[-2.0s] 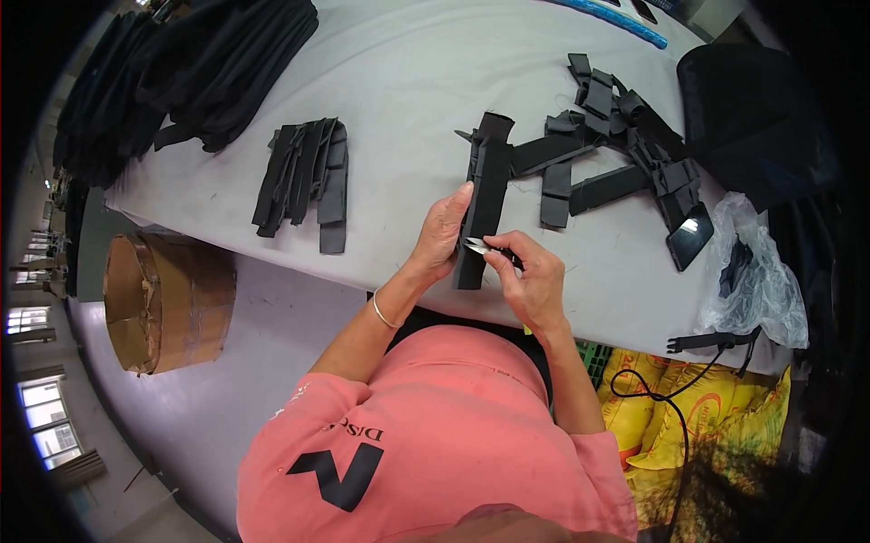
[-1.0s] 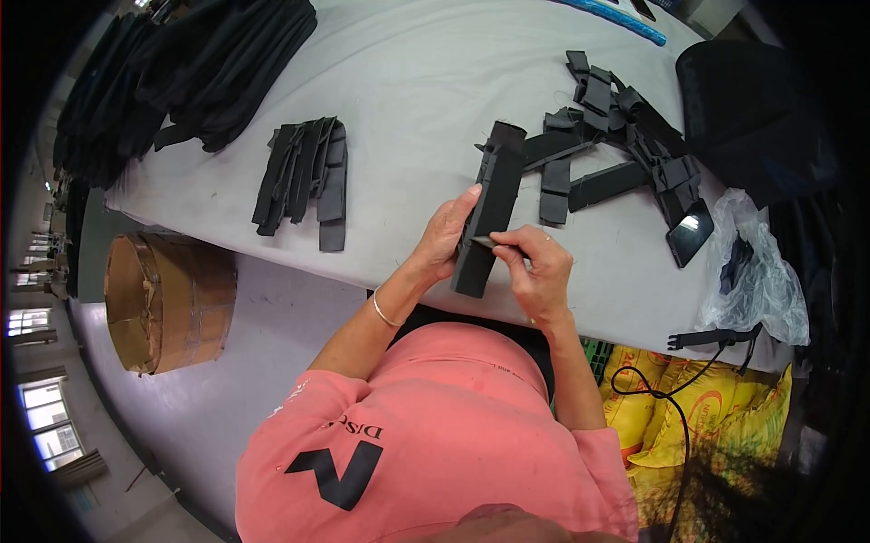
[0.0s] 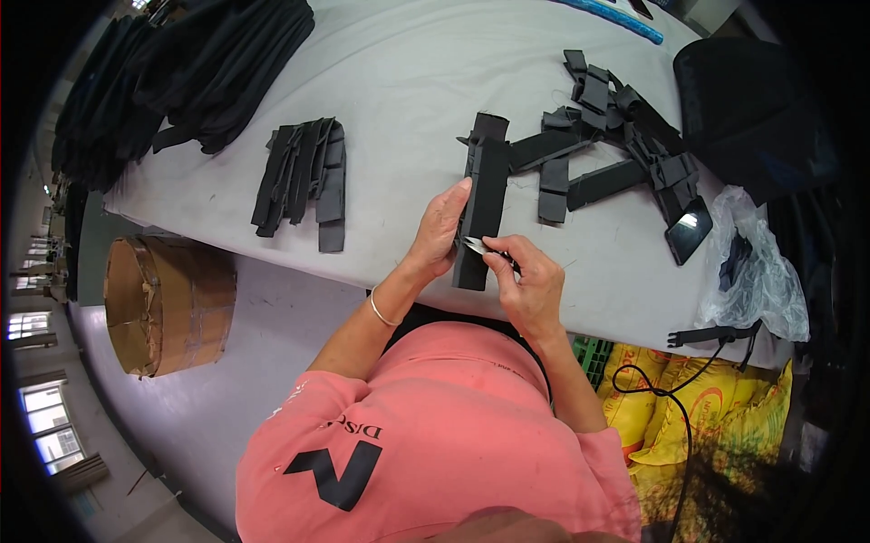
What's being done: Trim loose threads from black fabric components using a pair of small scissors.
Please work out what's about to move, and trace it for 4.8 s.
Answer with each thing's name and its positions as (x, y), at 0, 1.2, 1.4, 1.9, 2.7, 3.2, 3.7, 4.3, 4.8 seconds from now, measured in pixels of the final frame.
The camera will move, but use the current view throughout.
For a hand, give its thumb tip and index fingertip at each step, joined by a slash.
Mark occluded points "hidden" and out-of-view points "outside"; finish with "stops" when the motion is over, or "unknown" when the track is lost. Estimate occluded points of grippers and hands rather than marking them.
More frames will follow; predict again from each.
black fabric strap with loops: (483, 201) (484, 207) (485, 225) (480, 173) (482, 170) (482, 173) (496, 181) (501, 183) (500, 186)
small thread scissors with yellow ribbon: (493, 252) (512, 243) (540, 215) (576, 209) (550, 236) (508, 237) (518, 222) (519, 215) (527, 219)
left hand: (464, 181)/(488, 192) (468, 183)/(489, 198) (479, 202)/(491, 226) (463, 196)/(490, 181) (500, 206)/(505, 172) (497, 216)/(502, 182) (502, 222)/(505, 223) (496, 231)/(496, 225) (493, 232)/(494, 230)
right hand: (488, 254)/(490, 246) (502, 247)/(504, 235) (528, 221)/(539, 192) (547, 204)/(545, 198) (528, 229)/(533, 213) (504, 238)/(502, 220) (508, 223)/(513, 206) (512, 217)/(516, 198) (517, 223)/(521, 204)

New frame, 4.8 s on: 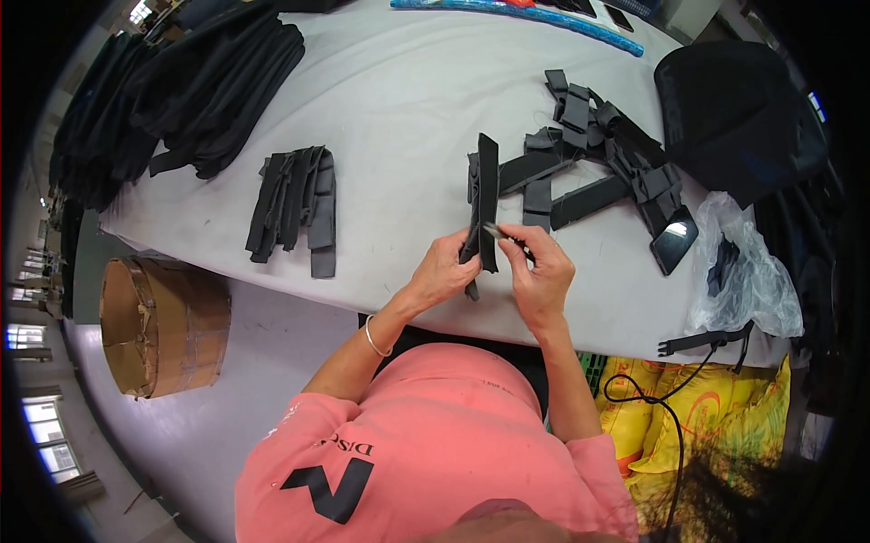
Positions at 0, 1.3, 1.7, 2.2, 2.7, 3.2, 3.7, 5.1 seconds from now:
black fabric strap with loops: (484, 209) (498, 257) (484, 258) (478, 250) (478, 251) (477, 252) (486, 253) (479, 268)
small thread scissors with yellow ribbon: (510, 240) (582, 246) (541, 235) (524, 262) (518, 264) (517, 264) (525, 259) (524, 254)
left hand: (478, 254)/(480, 252) (479, 297)/(478, 277) (467, 263)/(477, 265) (470, 250)/(473, 246) (470, 249)/(473, 245) (470, 251)/(473, 247) (477, 264)/(480, 260) (478, 280)/(476, 265)
right hand: (500, 244)/(504, 226) (542, 244)/(542, 244) (520, 227)/(529, 249) (511, 260)/(511, 243) (509, 262)/(510, 254) (509, 263)/(509, 257) (505, 257)/(507, 251) (510, 252)/(509, 237)

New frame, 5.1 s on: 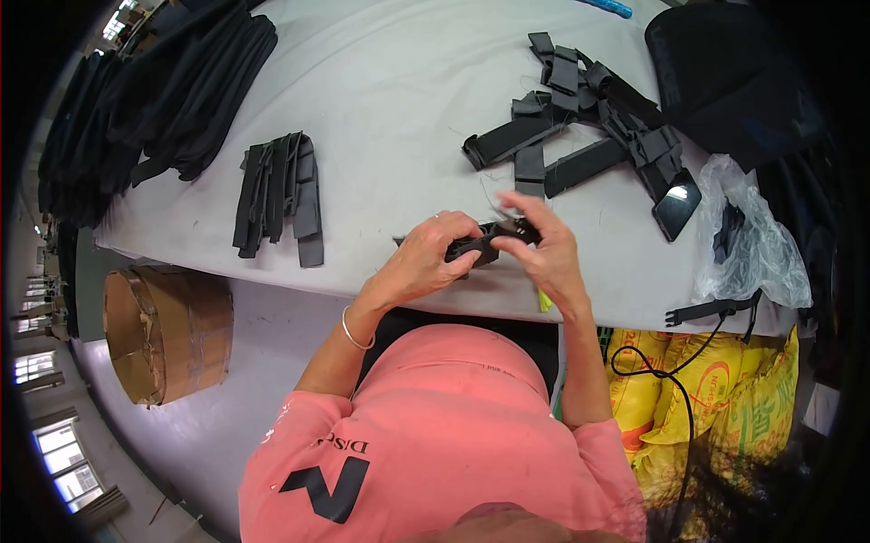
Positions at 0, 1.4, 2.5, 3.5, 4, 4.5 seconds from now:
black fabric strap with loops: (473, 244) (471, 200) stops
small thread scissors with yellow ribbon: (519, 227) (492, 224) (494, 246) (471, 234) (502, 223) (495, 232)
left hand: (472, 257)/(469, 241) (441, 247)/(442, 242) (438, 248)/(437, 242) (441, 248)/(437, 246) (451, 233)/(441, 221) (439, 223)/(455, 227)
right hand: (504, 225)/(502, 210) (472, 228)/(470, 220) (485, 246)/(485, 234) (463, 234)/(472, 231) (483, 225)/(486, 208) (478, 238)/(479, 214)

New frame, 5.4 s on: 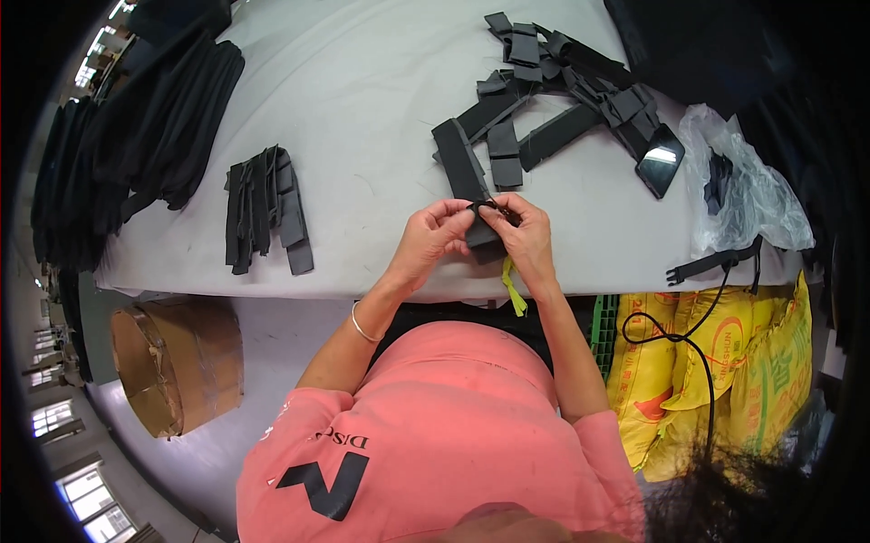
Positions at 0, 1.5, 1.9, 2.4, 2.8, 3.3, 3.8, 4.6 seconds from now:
black fabric strap with loops: (468, 187) (482, 199) (448, 239) (442, 244) (443, 248) (452, 250) (465, 253) (449, 198)
small thread scissors with yellow ribbon: (502, 213) (532, 203) (535, 195) (498, 189) (498, 190) (495, 187) (508, 186) (495, 229)
left hand: (468, 217)/(472, 207) (493, 200)/(498, 180) (464, 187)/(471, 190) (454, 191)/(464, 192) (456, 191)/(465, 194) (466, 194)/(476, 195) (446, 181)/(474, 184) (421, 200)/(429, 154)
right hand: (482, 211)/(483, 210) (510, 206)/(503, 189) (521, 192)/(519, 167) (494, 193)/(489, 174) (500, 194)/(494, 180) (493, 190)/(486, 177) (484, 186)/(486, 187) (488, 237)/(493, 232)

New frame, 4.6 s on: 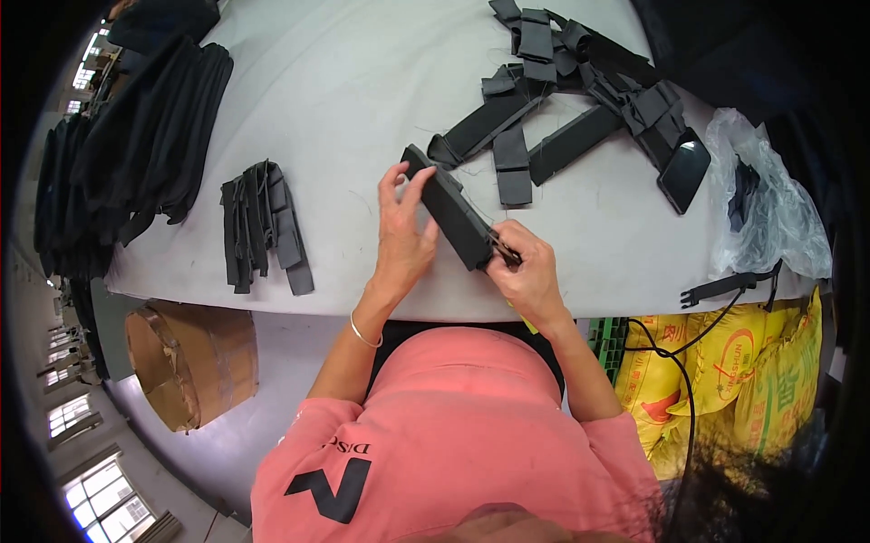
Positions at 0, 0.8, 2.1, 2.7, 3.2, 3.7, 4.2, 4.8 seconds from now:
small thread scissors with yellow ribbon: (502, 248) (496, 268) (515, 254) (496, 257) (499, 256) (504, 255) (481, 234) (478, 227)
left hand: (423, 212)/(430, 166) (427, 196)/(426, 197) (423, 199)/(422, 187) (435, 219)/(429, 182) (435, 220)/(428, 183) (441, 226)/(419, 181) (459, 243)/(423, 199) (467, 240)/(433, 194)
right hand: (493, 256)/(500, 251) (495, 265)/(503, 263) (510, 262)/(509, 236) (492, 265)/(495, 247) (489, 264)/(497, 250) (491, 263)/(495, 247) (477, 241)/(482, 228) (485, 233)/(486, 229)

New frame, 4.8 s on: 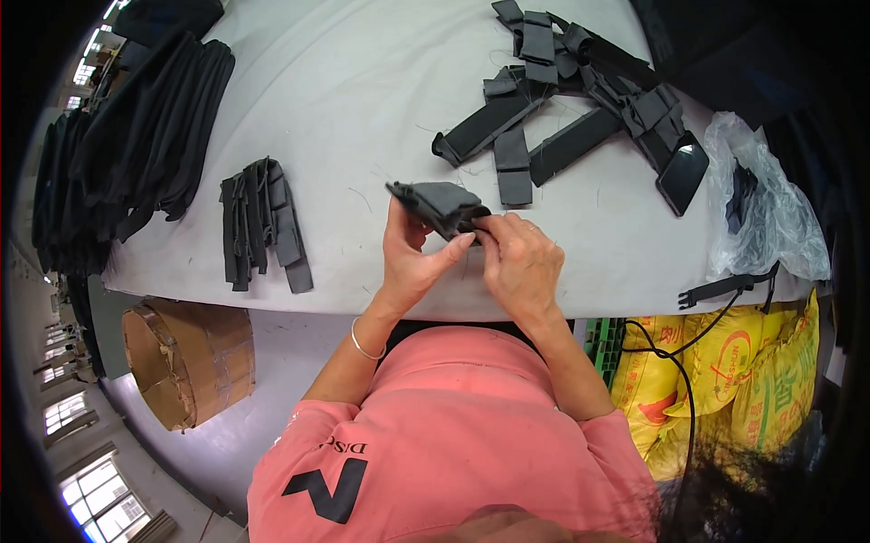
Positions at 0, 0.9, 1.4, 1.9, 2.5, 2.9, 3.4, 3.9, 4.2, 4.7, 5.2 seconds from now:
black fabric strap with loops: (440, 208) (459, 247) (453, 267) (447, 280) (459, 257) (459, 241) (470, 248) (467, 249) (460, 246) stops
small thread scissors with yellow ribbon: (478, 227) (489, 197) (503, 202) (511, 214) (489, 284) (492, 250) (495, 233) (503, 232) (481, 257) (505, 253) (509, 248)
left hand: (468, 239)/(434, 193) (460, 232)/(459, 182) (454, 260)/(474, 208) (455, 269)/(478, 222) (459, 236)/(475, 212) (466, 232)/(470, 199) (475, 247)/(483, 206) (472, 245)/(481, 207) (458, 234)/(468, 207) (445, 222)/(450, 217) (457, 254)/(469, 206)
right hand: (485, 232)/(486, 229) (494, 201)/(494, 188) (508, 207)/(504, 191) (515, 216)/(513, 206) (496, 269)/(489, 267) (485, 264)/(483, 245) (492, 235)/(491, 222) (498, 233)/(497, 224) (480, 262)/(485, 251) (499, 259)/(503, 248) (506, 251)/(509, 245)

